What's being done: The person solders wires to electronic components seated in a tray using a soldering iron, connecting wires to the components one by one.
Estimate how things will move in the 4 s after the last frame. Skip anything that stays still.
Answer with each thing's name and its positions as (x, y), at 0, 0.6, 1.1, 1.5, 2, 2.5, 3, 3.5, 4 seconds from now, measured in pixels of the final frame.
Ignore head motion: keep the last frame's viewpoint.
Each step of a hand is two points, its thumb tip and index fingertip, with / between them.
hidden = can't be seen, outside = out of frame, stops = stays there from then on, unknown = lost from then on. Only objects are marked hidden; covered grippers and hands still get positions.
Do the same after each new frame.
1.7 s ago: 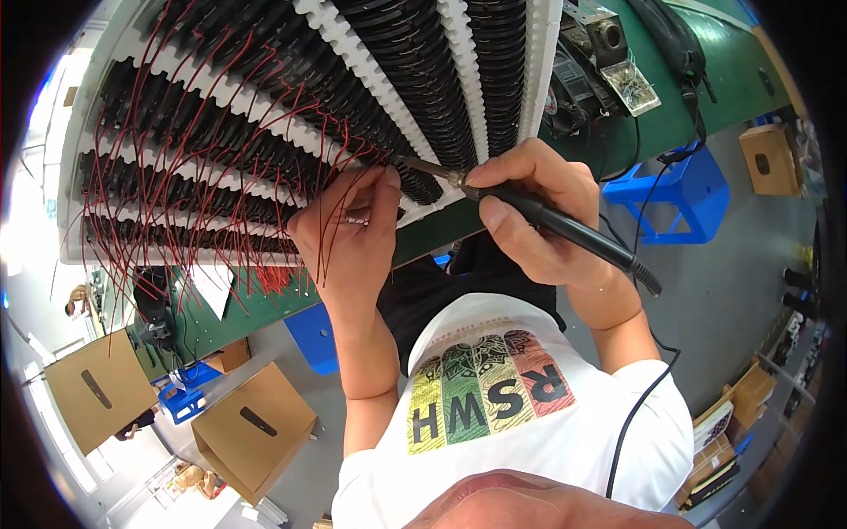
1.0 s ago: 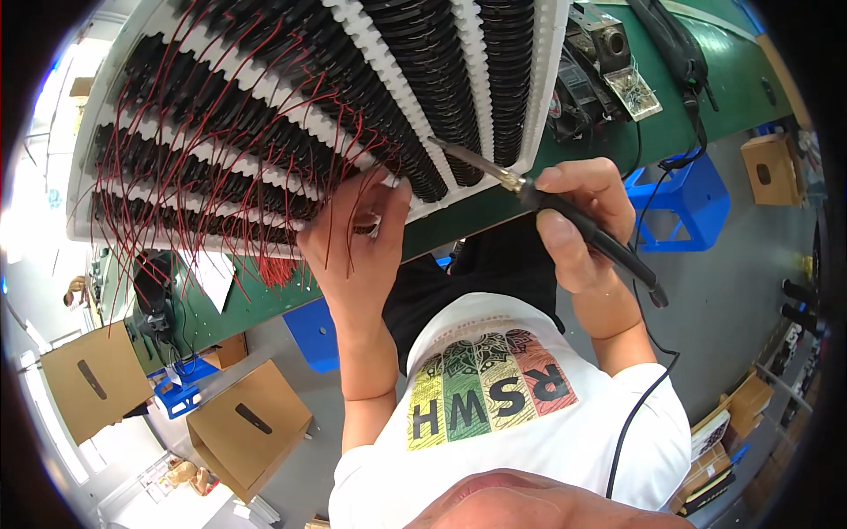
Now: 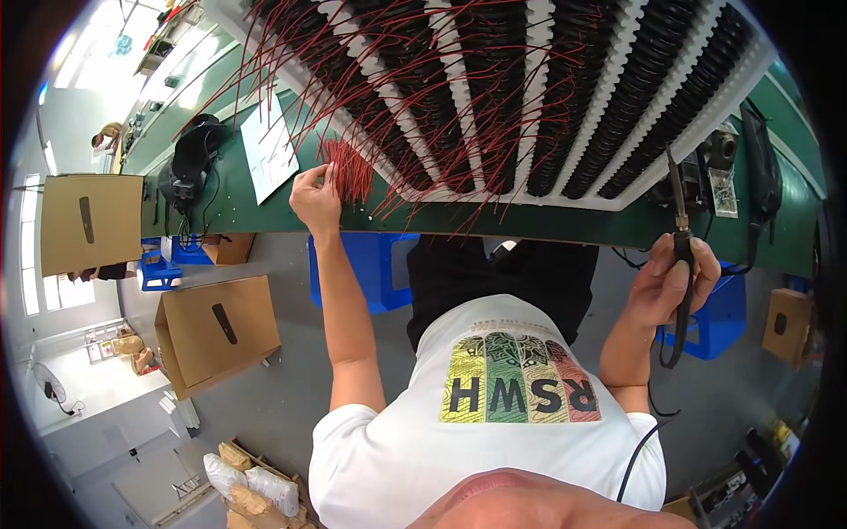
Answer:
black soldering iron: (683, 247) (678, 255) (627, 261) (615, 257) (627, 260) (623, 267) (603, 257) (605, 252) hidden
thin red wire: (330, 161) (323, 162) (521, 274) (542, 277) (557, 265) (457, 164) (452, 163) stops
left hand: (334, 164)/(329, 170) (320, 174)/(318, 172) (515, 285)/(521, 279) (528, 286)/(530, 279) (542, 265)/(541, 255) (501, 158)/(500, 154) stops
right hand: (683, 267)/(696, 238) (676, 278)/(689, 247) (561, 288)/(594, 260) (553, 277)/(594, 252) (564, 278)/(615, 250) (597, 258)/(618, 224) (577, 236)/(582, 214) (578, 230)/(582, 206) unknown

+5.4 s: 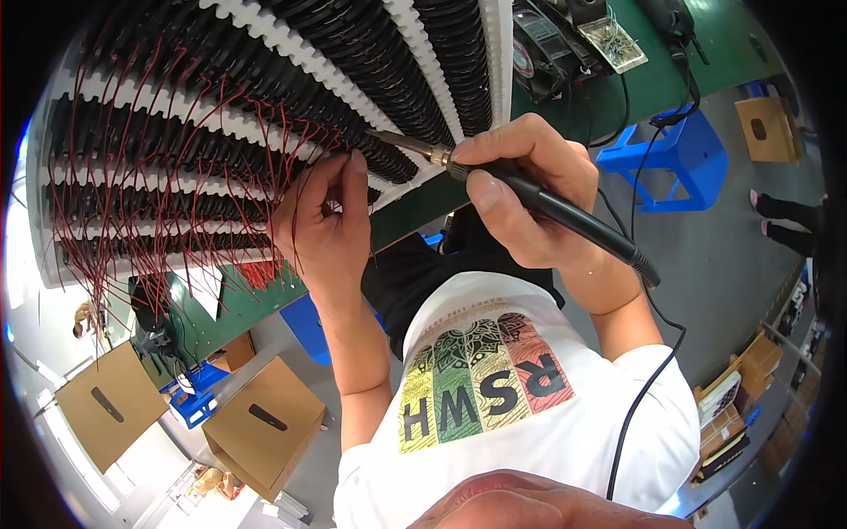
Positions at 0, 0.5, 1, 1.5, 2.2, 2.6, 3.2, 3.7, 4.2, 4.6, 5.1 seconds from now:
black soldering iron: (516, 186) (616, 172) (614, 159) (600, 173) (572, 197) (526, 226) (511, 220) (506, 233) (499, 231) (490, 227) (515, 223)
thin red wire: hidden hidden (248, 246) (237, 245) (210, 285) (430, 289) (434, 273) (325, 186) stops
left hand: (354, 165)/(345, 162) (250, 280)/(246, 277) (253, 244)/(250, 249) (241, 251)/(236, 254) (213, 287)/(215, 288) (425, 295)/(416, 295) (439, 276)/(433, 271) (347, 189)/(343, 179) (353, 190)/(348, 182) (357, 184)/(353, 182) (357, 181)/(351, 180)
right hand: (474, 186)/(463, 161) (617, 183)/(614, 140) (626, 182)/(622, 136) (609, 195)/(608, 150) (573, 215)/(582, 172) (471, 289)/(474, 255) (449, 286)/(462, 224) (473, 232)/(473, 201) (460, 231)/(453, 205) (448, 225)/(442, 202) (474, 222)/(470, 194)

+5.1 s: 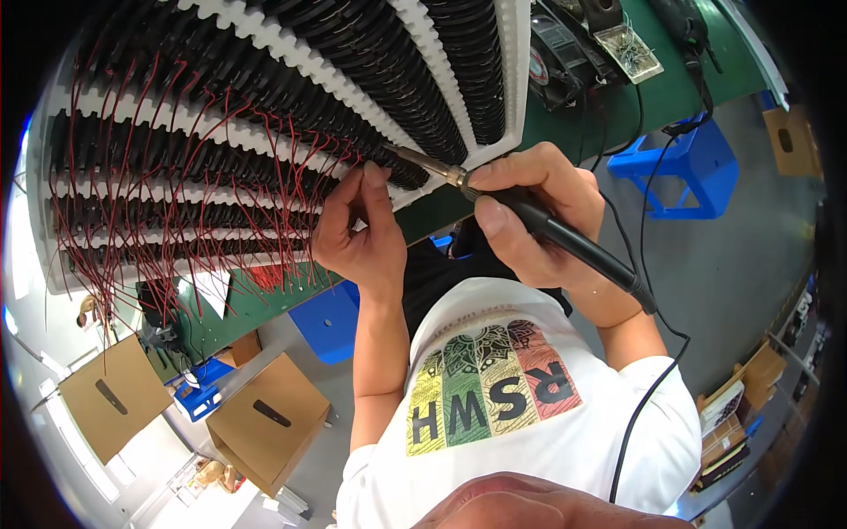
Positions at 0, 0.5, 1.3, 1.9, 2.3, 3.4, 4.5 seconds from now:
black soldering iron: (523, 213) (524, 215) (509, 208) (500, 206) (525, 201) (559, 81) (634, 123)
white tray of black components: (275, 126) (275, 126) (275, 126) (275, 126) (275, 126) (322, 109) (311, 101)
thin red wire: (341, 179) (312, 199) (302, 206) (304, 205) (306, 205) hidden hidden
left hand: (371, 173)/(366, 171) (367, 174)/(365, 171) (369, 175)/(366, 172) (373, 171)/(364, 168) (376, 167)/(364, 166) (268, 258)/(246, 238) (289, 187)/(286, 192)
right hand: (483, 212)/(480, 185) (482, 214)/(482, 186) (463, 206)/(459, 180) (455, 204)/(448, 179) (483, 201)/(484, 176) (525, 42)/(547, 15) (615, 97)/(636, 74)

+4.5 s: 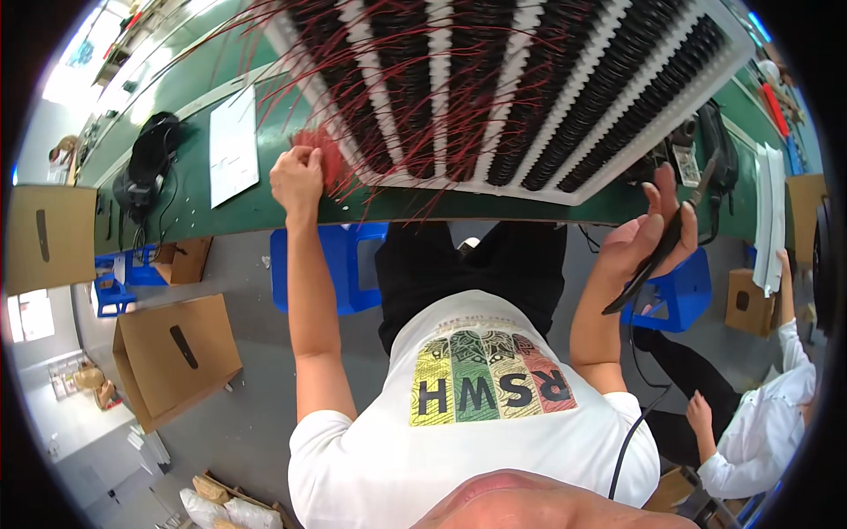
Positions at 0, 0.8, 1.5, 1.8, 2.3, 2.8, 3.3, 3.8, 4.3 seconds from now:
black soldering iron: (666, 241) (634, 247) (633, 246) (616, 267) (576, 241) (579, 239) (552, 237) (545, 223) (542, 217)
thin red wire: hidden (275, 157) (245, 158) (373, 254) (491, 269) (478, 229) (428, 142) (432, 142) (435, 142)
left hand: (316, 152)/(309, 155) (288, 164)/(279, 168) (242, 168)/(242, 171) (365, 252)/(359, 247) (474, 285)/(473, 277) (470, 225)/(466, 223) (436, 162)/(436, 159) (437, 161)/(439, 154) (441, 162)/(443, 154)
right hand: (661, 214)/(684, 203) (601, 253)/(625, 232) (598, 254)/(622, 237) (555, 284)/(592, 265) (508, 267)/(551, 236) (499, 262)/(550, 233) (529, 234)/(546, 204) (514, 209)/(515, 186) (513, 204)/(514, 182)

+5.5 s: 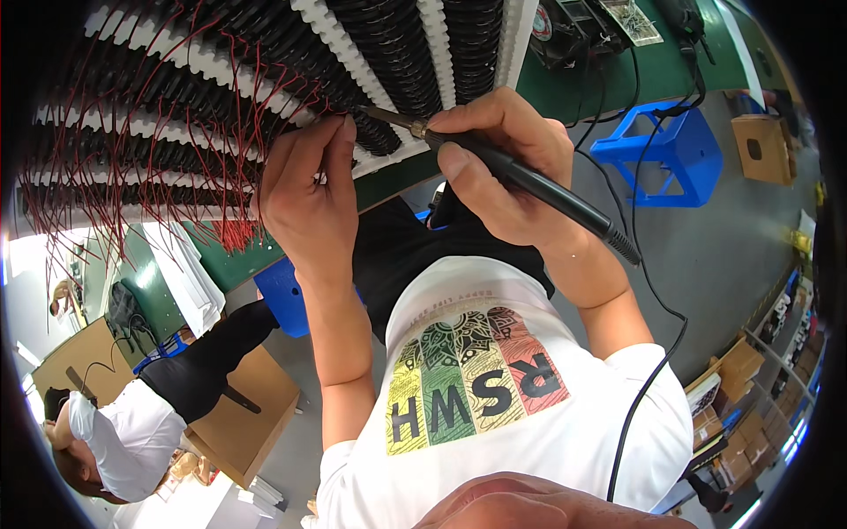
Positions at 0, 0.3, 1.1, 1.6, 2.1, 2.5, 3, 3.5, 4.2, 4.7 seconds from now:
black soldering iron: (496, 161) (489, 156) (512, 158) (565, 180) (557, 192) (524, 195) (514, 191) (460, 191) (453, 198) (478, 176)
thin red wire: hidden hidden hidden hidden (221, 207) (214, 210) (205, 206) (370, 253) (390, 260) (259, 163)
left hand: (342, 136)/(336, 125) (346, 136)/(339, 123) (352, 136)/(340, 124) (221, 248)/(214, 244) (225, 209)/(222, 216) (220, 208)/(216, 215) (209, 210)/(208, 217) (374, 268)/(365, 269) (395, 249)/(387, 247) (309, 141)/(305, 132)
right hand: (446, 163)/(440, 137) (440, 154)/(434, 129) (471, 164)/(463, 136) (556, 193)/(568, 167) (555, 217)/(569, 176) (522, 226)/(537, 182) (507, 217)/(526, 172) (417, 247)/(413, 192) (403, 253)/(401, 185) (445, 182)/(436, 147)

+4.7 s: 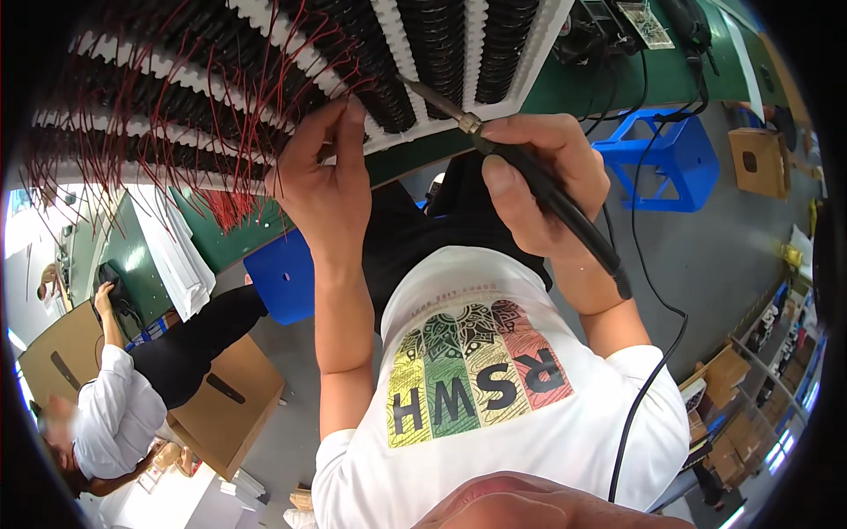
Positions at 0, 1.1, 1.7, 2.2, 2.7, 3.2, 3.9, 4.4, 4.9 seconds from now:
black soldering iron: (519, 161) (506, 143) (537, 149) (517, 146) (502, 136) (538, 147) (577, 163) (575, 171) (532, 172)
thin red wire: (294, 132) (288, 128) (288, 128) (269, 132) (270, 132) (276, 132) hidden hidden hidden
thin red wire: hidden hidden hidden hidden hidden hidden (236, 181) (198, 191) (467, 218)
left hand: (348, 115)/(343, 107) (364, 102)/(353, 90) (363, 101)/(353, 95) (355, 102)/(354, 89) (357, 102)/(354, 90) (362, 103)/(358, 91) (249, 180)/(239, 185) (205, 210)/(210, 213) (468, 236)/(461, 228)
right hand: (489, 163)/(485, 132) (461, 134)/(445, 102) (499, 154)/(496, 120) (472, 136)/(464, 106) (452, 128)/(438, 102) (500, 148)/(494, 115) (581, 178)/(586, 152) (576, 196)/(583, 165) (478, 220)/(493, 153)

